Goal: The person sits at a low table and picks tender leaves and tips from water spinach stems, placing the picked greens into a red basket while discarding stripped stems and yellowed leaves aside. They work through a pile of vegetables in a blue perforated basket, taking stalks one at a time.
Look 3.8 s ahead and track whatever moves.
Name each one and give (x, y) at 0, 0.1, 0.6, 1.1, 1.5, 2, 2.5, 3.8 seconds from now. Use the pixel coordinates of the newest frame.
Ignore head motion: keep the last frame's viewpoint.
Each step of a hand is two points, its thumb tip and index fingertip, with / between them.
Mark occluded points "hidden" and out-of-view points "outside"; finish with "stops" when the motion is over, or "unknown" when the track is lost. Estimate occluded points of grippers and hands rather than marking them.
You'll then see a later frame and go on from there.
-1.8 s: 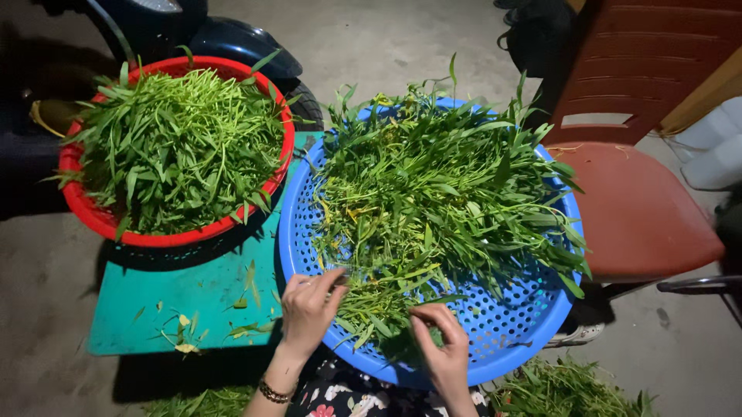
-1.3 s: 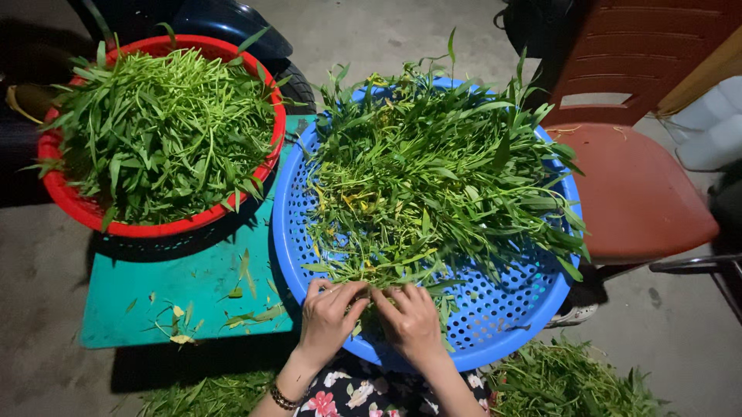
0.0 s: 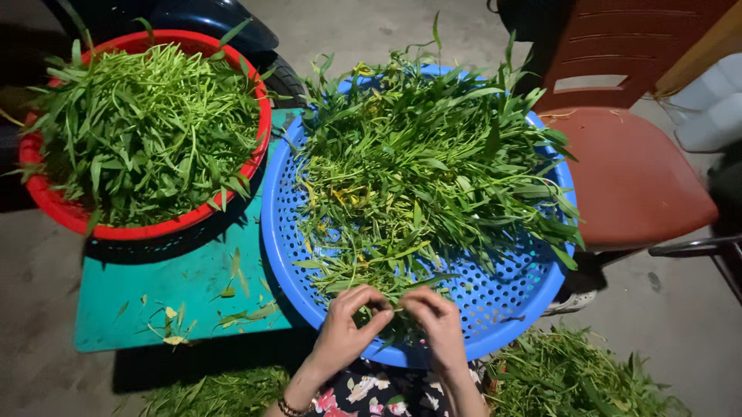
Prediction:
bunch of picked water spinach tips: hidden hidden hidden hidden (468, 325) (439, 325) (500, 322) hidden
leafy water spinach stalk: (397, 301) (404, 303) (395, 292) (385, 297) (413, 306) (427, 297) hidden hidden
left hand: (390, 314)/(384, 309) (383, 322)/(378, 315) (349, 290)/(343, 288) (372, 309)/(370, 300) (361, 292)/(365, 272) (430, 300)/(426, 292) (338, 251)/(335, 235) (387, 311)/(386, 302)
right hand: (415, 302)/(410, 298) (439, 296)/(434, 291) (462, 298)/(460, 289) (388, 320)/(382, 298) (488, 280)/(473, 276) (455, 289)/(443, 286) (544, 291)/(531, 287) (401, 317)/(402, 297)

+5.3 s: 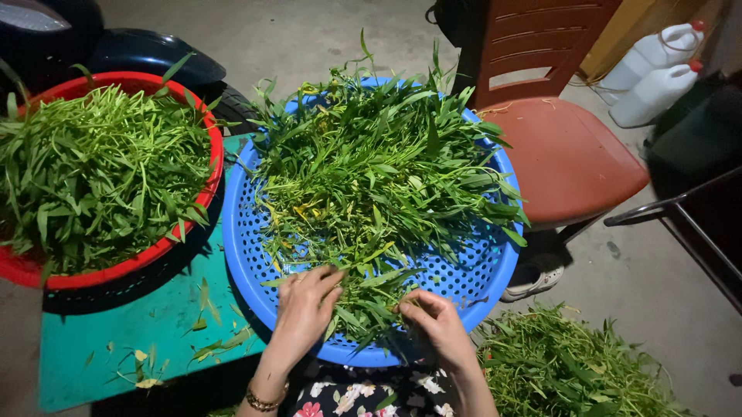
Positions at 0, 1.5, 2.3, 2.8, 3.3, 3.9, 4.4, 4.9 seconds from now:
bunch of picked water spinach tips: (406, 324) (421, 321) (414, 314) (409, 309) (412, 308) hidden hidden (439, 322)
thin water spinach sprig: hidden (301, 221) (349, 286) hidden hidden hidden hidden hidden
leafy water spinach stalk: hidden hidden hidden (331, 175) (327, 196) (376, 259) (380, 276) (382, 285)
left hand: (343, 288)/(344, 274) (281, 230)/(279, 225) (345, 292)/(342, 285) (292, 195)/(285, 186) (285, 227)/(282, 223) (333, 278)/(327, 273) (341, 287)/(337, 281) (343, 294)/(342, 284)
right hand: (402, 307)/(398, 309) (435, 270)/(423, 273) (362, 296)/(359, 280) (412, 270)/(408, 271) (412, 268)/(405, 272) (405, 287)/(407, 273) (412, 268)/(408, 262) (436, 271)/(430, 267)

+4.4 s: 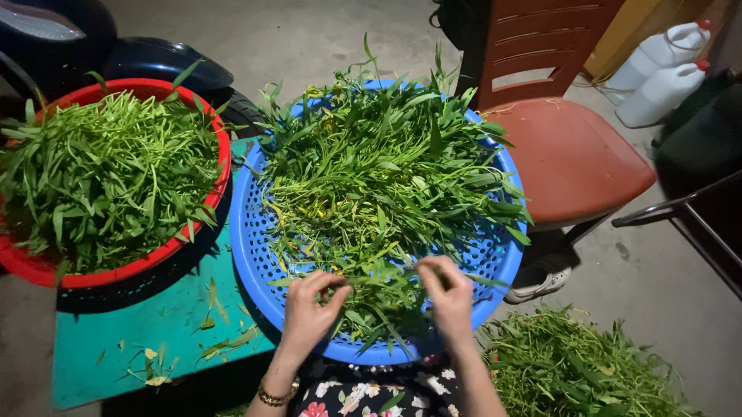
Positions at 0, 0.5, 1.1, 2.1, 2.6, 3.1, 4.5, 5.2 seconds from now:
bunch of picked water spinach tips: hidden (447, 323) (501, 316) hidden hidden (425, 329) (455, 311) (453, 310)
leafy water spinach stalk: (388, 278) (390, 287) (397, 286) (390, 290) (393, 293) (387, 293) hidden hidden
left hand: (349, 289)/(346, 283) (352, 296)/(351, 286) (381, 293)/(384, 282) (365, 297)/(366, 292) (370, 300)/(367, 294) (361, 289)/(357, 283) (328, 291)/(326, 272) (275, 176)/(270, 172)
right hand: (420, 269)/(416, 263) (444, 272)/(437, 269) (546, 271)/(535, 271) (418, 299)/(418, 273) (417, 272)/(411, 271) (430, 274)/(422, 273) (458, 301)/(463, 282) (470, 268)/(459, 274)

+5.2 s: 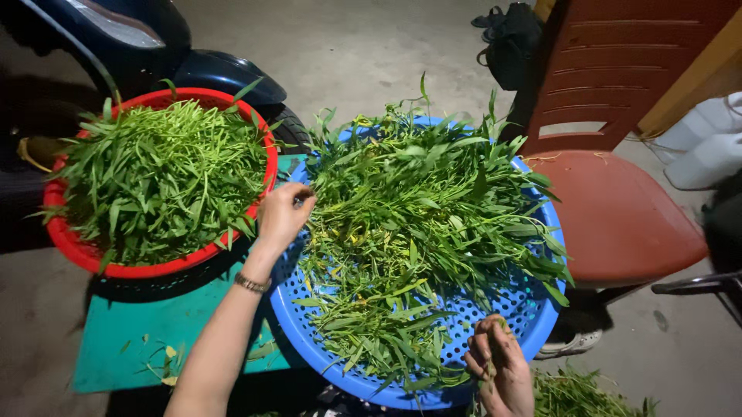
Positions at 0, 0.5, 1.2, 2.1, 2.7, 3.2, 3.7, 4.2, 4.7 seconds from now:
bunch of picked water spinach tips: (478, 365) (466, 359) hidden (467, 363) (457, 363) (455, 368) (442, 359) (461, 355) (474, 356)
long water spinach stalk: (359, 180) (392, 257) (448, 292) (435, 345) (428, 341) (421, 335) (421, 338) (424, 351) (416, 333)
left hand: (315, 198)/(311, 193) (354, 294)/(354, 293) (369, 346)/(369, 344) (440, 343)/(438, 328) (438, 329)/(438, 316) (432, 302)/(432, 295) (428, 300)/(427, 292) (425, 339)/(430, 327) (400, 325)/(403, 319)
right hand: (501, 323)/(488, 327) (443, 342)/(440, 339) (442, 361)/(418, 323) (473, 320)/(459, 317) (455, 322)/(446, 317) (453, 323)/(451, 320) (448, 317)/(446, 318) (469, 319)/(459, 315) (496, 323)/(485, 319)

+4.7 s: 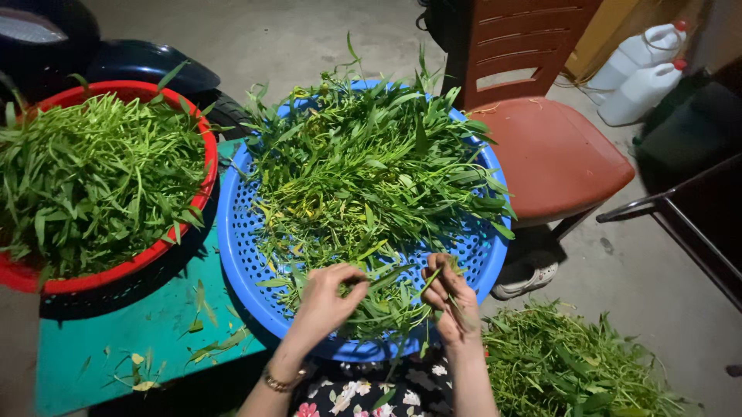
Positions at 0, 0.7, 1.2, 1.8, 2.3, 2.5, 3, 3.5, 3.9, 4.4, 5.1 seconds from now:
bunch of picked water spinach tips: (435, 299) (407, 303) (397, 318) (403, 299) (361, 280) (289, 237) (13, 136) (21, 146) hidden hidden hidden
left hand: (365, 285)/(367, 279) (407, 291)/(408, 280) (385, 280)/(381, 273) (398, 297)/(379, 256) (361, 267)/(369, 249) (274, 229)/(278, 211) (57, 115)/(41, 104) (62, 100)/outside (283, 192)/(279, 189) (289, 228)/(279, 197) (292, 234)/(285, 234)
right hand: (451, 265)/(442, 264) (424, 271)/(411, 269) (394, 284)/(385, 281) (432, 265)/(404, 253) (442, 253)/(407, 238) (417, 253)/(392, 243) (377, 247)/(359, 241) (375, 261)/(363, 256) (387, 283)/(380, 279) (384, 290)/(377, 287) (379, 295)/(372, 293)

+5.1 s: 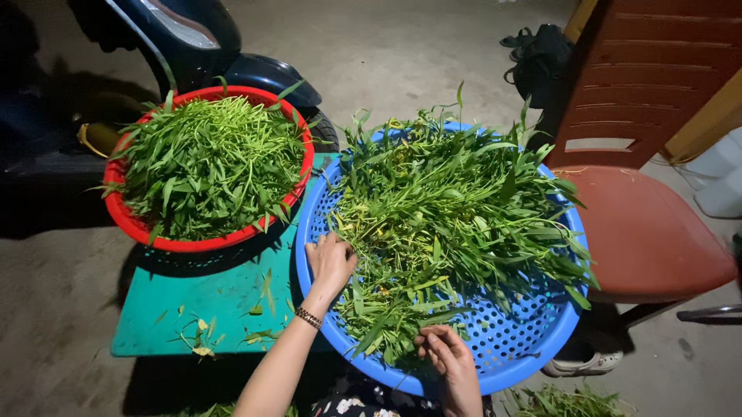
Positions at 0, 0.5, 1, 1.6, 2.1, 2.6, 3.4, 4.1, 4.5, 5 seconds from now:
small water spinach sprig: (354, 249) (390, 319) (408, 328) (417, 334) hidden hidden hidden hidden hidden hidden
leafy water spinach stalk: hidden hidden hidden hidden (392, 222) (401, 213) (413, 287) (429, 323) (405, 320) (404, 331)
left hand: (359, 254)/(353, 253) (379, 330)/(378, 326) (381, 322)/(380, 315) (403, 327)/(402, 320) (355, 248)/(347, 239) (350, 244)/(345, 244) (377, 325)/(378, 316) (392, 337)/(391, 330) (374, 327)/(376, 322) (382, 337)/(382, 332)
right hand: (431, 337)/(424, 333) (410, 343)/(402, 312) (439, 339)/(442, 331) (427, 343)/(432, 338) (447, 334)/(445, 318) (432, 343)/(428, 333) (439, 345)/(437, 338) (421, 355)/(421, 333) (594, 378)/(587, 374) (427, 351)/(422, 329)

